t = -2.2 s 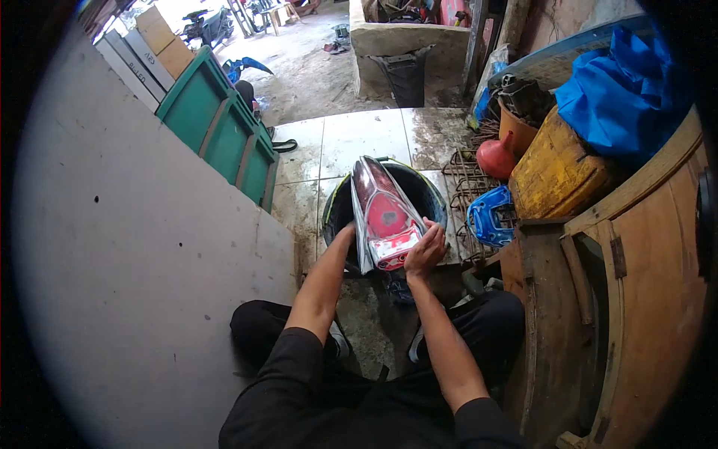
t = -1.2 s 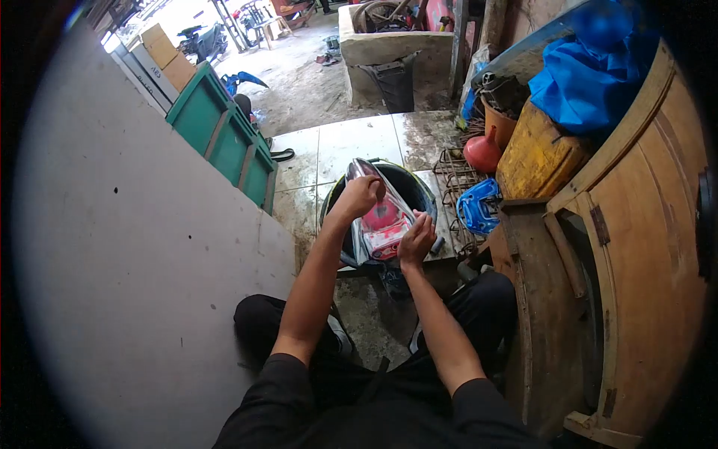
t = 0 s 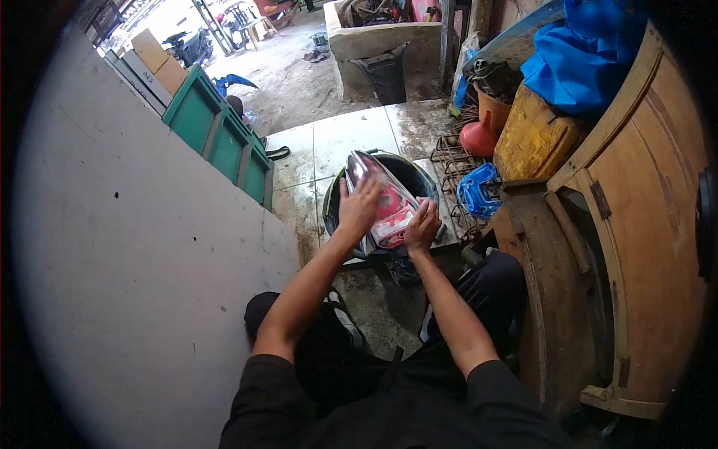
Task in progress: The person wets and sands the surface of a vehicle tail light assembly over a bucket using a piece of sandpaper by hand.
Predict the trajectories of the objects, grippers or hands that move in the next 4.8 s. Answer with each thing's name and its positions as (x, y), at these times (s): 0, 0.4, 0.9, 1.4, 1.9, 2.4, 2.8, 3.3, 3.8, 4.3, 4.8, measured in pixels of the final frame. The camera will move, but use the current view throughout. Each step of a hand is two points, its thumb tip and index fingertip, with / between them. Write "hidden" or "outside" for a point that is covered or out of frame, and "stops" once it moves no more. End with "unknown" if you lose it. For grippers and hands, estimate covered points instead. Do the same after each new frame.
small piece of sandpaper: hidden hidden (377, 182) (384, 185) (402, 197) (400, 197) (381, 180) (386, 186) (392, 191) (392, 205) (390, 213)
left hand: (377, 200)/(382, 180) (394, 211)/(398, 193) (387, 201)/(390, 187) (390, 203)/(389, 187) (399, 216)/(405, 203) (395, 220)/(406, 205) (385, 200)/(385, 188) (388, 198)/(385, 188) (391, 204)/(394, 193) (381, 218)/(389, 203) (373, 226)/(389, 213)

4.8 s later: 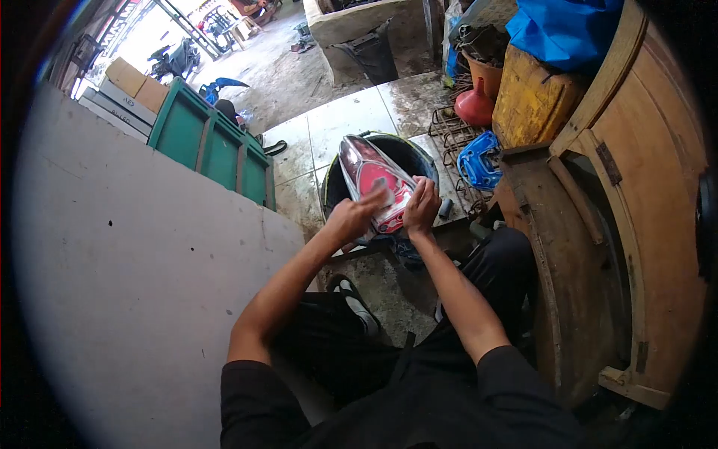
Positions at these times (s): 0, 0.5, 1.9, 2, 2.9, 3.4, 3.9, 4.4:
small piece of sandpaper: (386, 196) (393, 189) (381, 172) (374, 165) (377, 172) hidden hidden hidden
left hand: (370, 212)/(385, 197) (379, 210)/(394, 193) (383, 193)/(383, 176) (380, 188)/(376, 170) (378, 192)/(381, 171) (390, 193)/(381, 170) (396, 191)/(383, 170) (388, 174)/(377, 163)

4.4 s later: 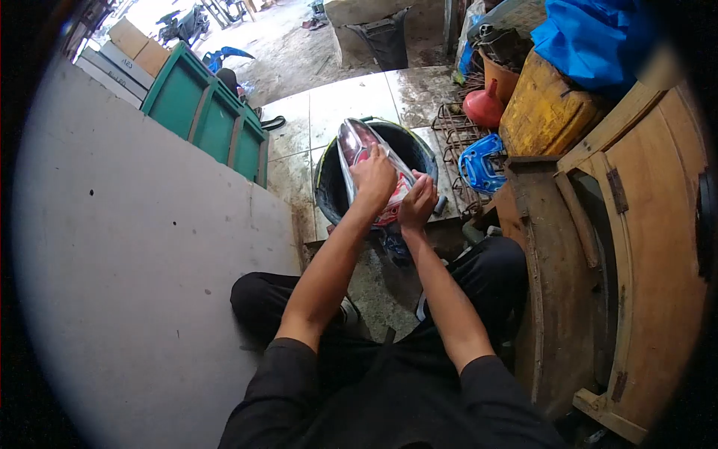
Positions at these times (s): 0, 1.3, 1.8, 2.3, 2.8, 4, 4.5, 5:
left hand: (387, 164)/(377, 150) (382, 170)/(378, 149) (391, 176)/(381, 154) (393, 177)/(384, 158) (395, 166)/(384, 154) (381, 169)/(367, 147) (385, 176)/(371, 154) (380, 187)/(368, 161)

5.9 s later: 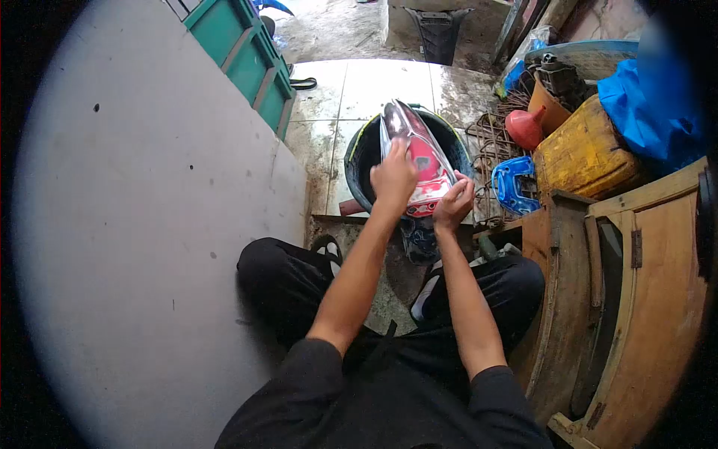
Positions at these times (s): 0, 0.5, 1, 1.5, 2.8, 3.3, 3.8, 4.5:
small piece of sandpaper: (398, 143) (384, 162) (379, 167) (382, 176) (382, 159) (381, 167) stops
left hand: (409, 154)/(401, 142) (401, 171)/(393, 156) (395, 177)/(389, 163) (402, 186)/(391, 170) (392, 169)/(387, 155) (394, 176)/(389, 161) stops

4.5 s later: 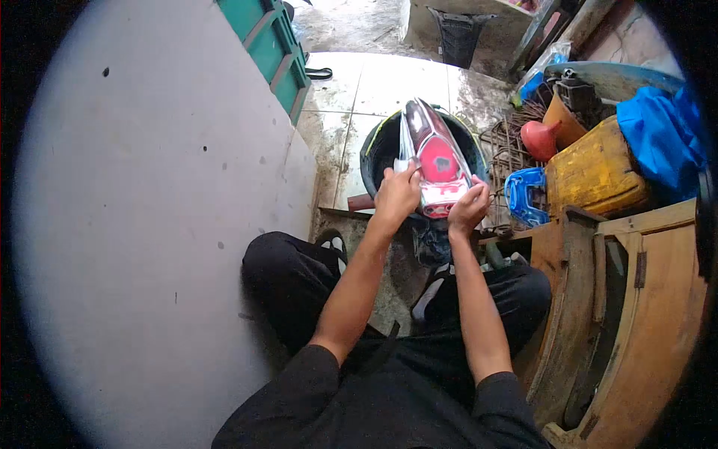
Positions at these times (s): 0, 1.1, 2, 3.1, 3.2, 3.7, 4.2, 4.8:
left hand: (417, 174)/(414, 163) (455, 181)/(451, 154) (458, 166)/(462, 141) (445, 192)/(456, 181) (444, 178)/(454, 162) (445, 168)/(453, 149) (444, 169)/(455, 154) (443, 162)/(451, 150)
right hand: (481, 184)/(474, 179) (480, 185)/(475, 179) (480, 186)/(474, 181) (486, 190)/(479, 183) (486, 188)/(478, 182) (483, 189)/(477, 181) (484, 188)/(478, 182) (465, 185)/(475, 183)

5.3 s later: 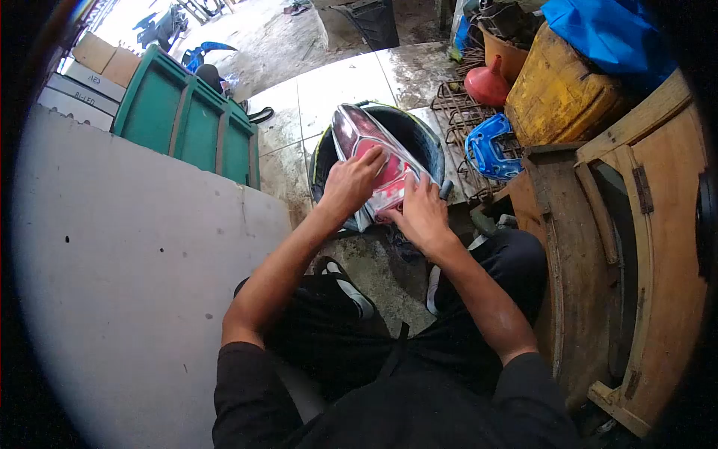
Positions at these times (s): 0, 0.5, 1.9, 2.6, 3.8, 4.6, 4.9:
left hand: (373, 174)/(381, 155) (386, 176)/(391, 160) (387, 174)/(389, 158) (388, 171)/(388, 159) (398, 179)/(407, 169) (393, 175)/(395, 159) (403, 185)/(409, 173)
right hand: (385, 212)/(413, 178) (389, 217)/(421, 187) (408, 197)/(422, 184) (408, 201)/(422, 178) (403, 206)/(425, 177) stops

